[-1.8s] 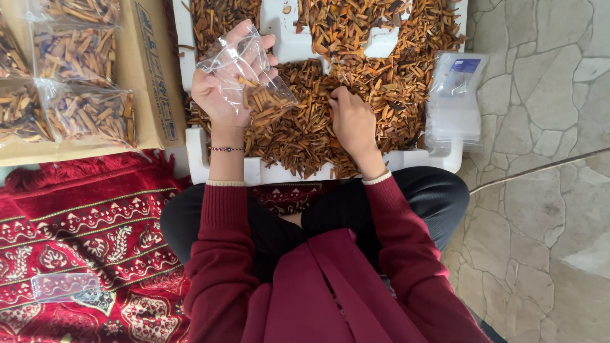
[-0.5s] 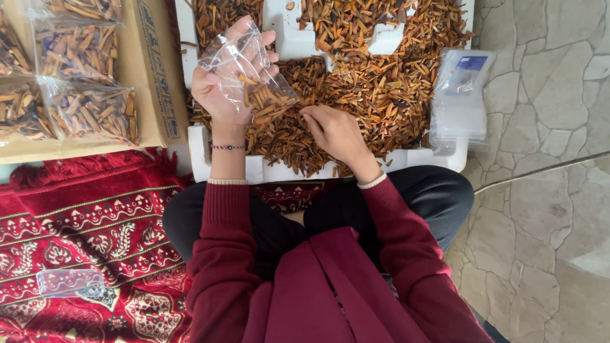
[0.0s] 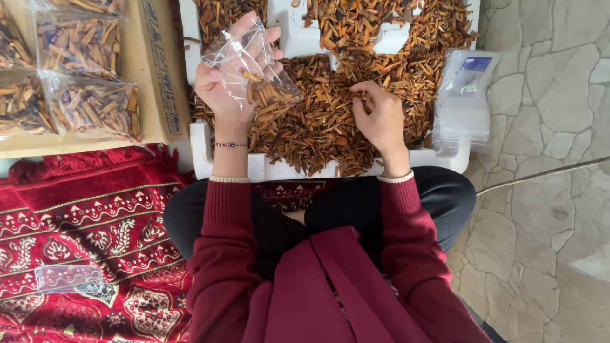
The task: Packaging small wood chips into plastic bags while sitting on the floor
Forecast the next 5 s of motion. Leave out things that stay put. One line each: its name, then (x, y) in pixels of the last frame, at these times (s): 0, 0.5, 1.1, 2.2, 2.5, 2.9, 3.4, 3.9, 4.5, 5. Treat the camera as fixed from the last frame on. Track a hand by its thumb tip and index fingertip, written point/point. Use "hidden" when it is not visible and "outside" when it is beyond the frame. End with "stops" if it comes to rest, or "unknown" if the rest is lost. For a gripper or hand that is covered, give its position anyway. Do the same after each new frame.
right hand: (358, 98)/(352, 90) (346, 99)/(347, 101) (335, 103)/(336, 97) (366, 90)/(358, 89) (371, 93)/(369, 95) (384, 120)/(377, 143) (324, 152)/(315, 144) (360, 113)/(366, 93) (341, 136)/(348, 129) (358, 117)/(360, 121)

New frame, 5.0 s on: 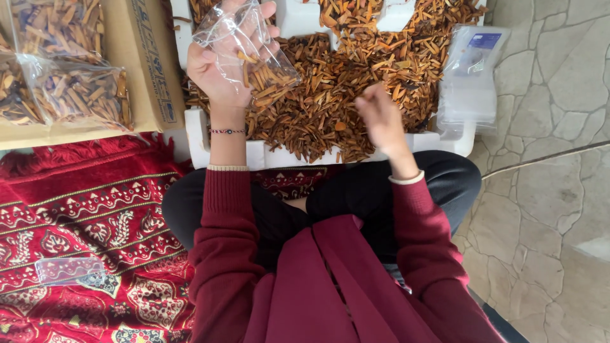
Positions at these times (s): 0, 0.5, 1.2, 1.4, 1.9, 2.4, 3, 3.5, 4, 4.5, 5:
clear zip bag partly filled with wood chips: (249, 55) (246, 55) (246, 57) (246, 55) (247, 56) (252, 57) (266, 62) (337, 105) (336, 127) (340, 121) (340, 123)
small bunch of brown wood chips: hidden (407, 94) (361, 107) (361, 105) (359, 99) (358, 93) (374, 90) (362, 86) (370, 105) (368, 97) (370, 91)
left hand: (216, 54)/outside (214, 54)/(243, 1) (214, 53)/(244, 3) (214, 53)/(244, 2) (217, 52)/outside (222, 54)/(256, 3) (241, 55)/(279, 6) (321, 99)/(367, 80) (330, 118)/(359, 114) (335, 108)/(375, 103) (335, 109)/(368, 97)
right hand: (361, 101)/(363, 105) (414, 89)/(411, 88) (359, 86)/(350, 103) (338, 102)/(327, 97) (333, 103)/(337, 99) (352, 90)/(346, 88) (371, 85)/(377, 98) (371, 73)/(357, 78) (353, 113)/(350, 104) (367, 90)/(356, 88) (360, 90)/(355, 94)

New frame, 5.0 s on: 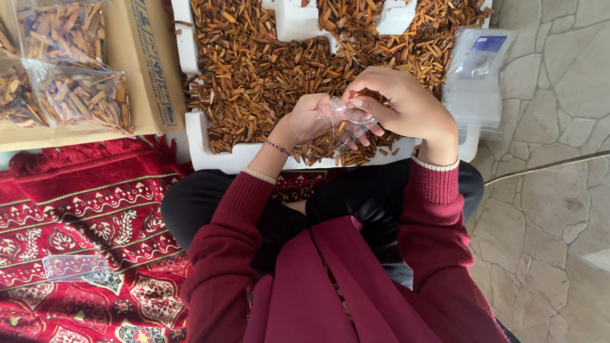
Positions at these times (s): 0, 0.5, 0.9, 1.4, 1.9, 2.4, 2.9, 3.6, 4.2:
clear zip bag partly filled with wood chips: (335, 128) (337, 129) (338, 124) (335, 119) (330, 115) (307, 95) (282, 87) (241, 59) (242, 82)
small bunch of brown wood chips: (362, 97) (356, 94) (355, 88) (353, 91) (339, 97) hidden hidden hidden hidden
left hand: (330, 113)/(363, 102) (328, 114)/(364, 114) (323, 109)/(366, 98) (321, 107)/(365, 95) (320, 104)/(361, 93) (279, 78)/(337, 50) (267, 93)/(306, 38) (258, 62)/(219, 4) (191, 80)/(221, 2)
right hand: (352, 96)/(347, 99) (348, 86)/(338, 91) (353, 78)/(346, 83) (358, 70)/(350, 84) (345, 93)/(333, 78) (374, 65)/(367, 61) (355, 83)/(345, 75) (330, 91)/(334, 82) (310, 102)/(304, 80)

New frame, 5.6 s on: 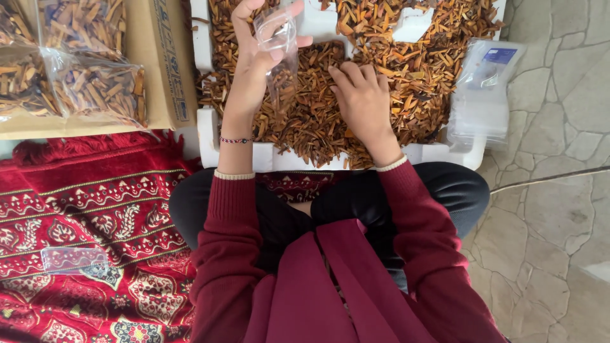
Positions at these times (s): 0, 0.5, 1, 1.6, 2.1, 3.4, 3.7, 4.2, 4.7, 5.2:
clear zip bag partly filled with wood chips: (278, 59) (280, 60) (276, 53) (273, 52) (276, 51) (277, 51) (277, 51) (277, 51) (287, 60) (331, 98)
small bunch of brown wood chips: hidden hidden (356, 60) (370, 70) (373, 73) (367, 70) (370, 66) (376, 58) (379, 66) (380, 74)
left hand: (282, 50)/(267, 4) (277, 48)/(270, 4) (258, 32)/(266, 7) (255, 29)/(263, 4) (250, 30)/(264, 4) (252, 27)/(266, 3) (251, 28)/(267, 3) (249, 28)/(265, 2) (272, 30)/(289, 14) (340, 80)/(354, 72)
right hand: (335, 85)/(333, 68) (343, 82)/(330, 80) (361, 68)/(354, 64) (375, 70)/(377, 63) (376, 59)/(383, 57) (375, 63)/(355, 51) (373, 67)/(366, 49) (378, 64)/(370, 52) (380, 69)/(377, 56) (378, 79)/(371, 65)

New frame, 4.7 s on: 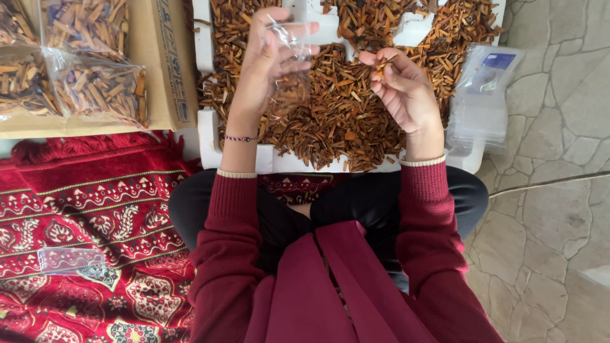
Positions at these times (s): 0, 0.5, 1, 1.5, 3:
clear zip bag partly filled with wood chips: (290, 63) (332, 101) (336, 105) (326, 98) (338, 121)
small bunch of brown wood chips: (380, 70) (382, 77) (407, 68) (406, 65) (361, 98)
left hand: (275, 32)/(292, 17) (342, 83)/(356, 75) (339, 89)/(357, 84) (330, 76)/(349, 74) (345, 88)/(368, 98)
right hand: (381, 72)/(378, 59) (379, 82)/(373, 69) (410, 69)/(399, 58) (407, 67)/(397, 59) (361, 94)/(355, 89)

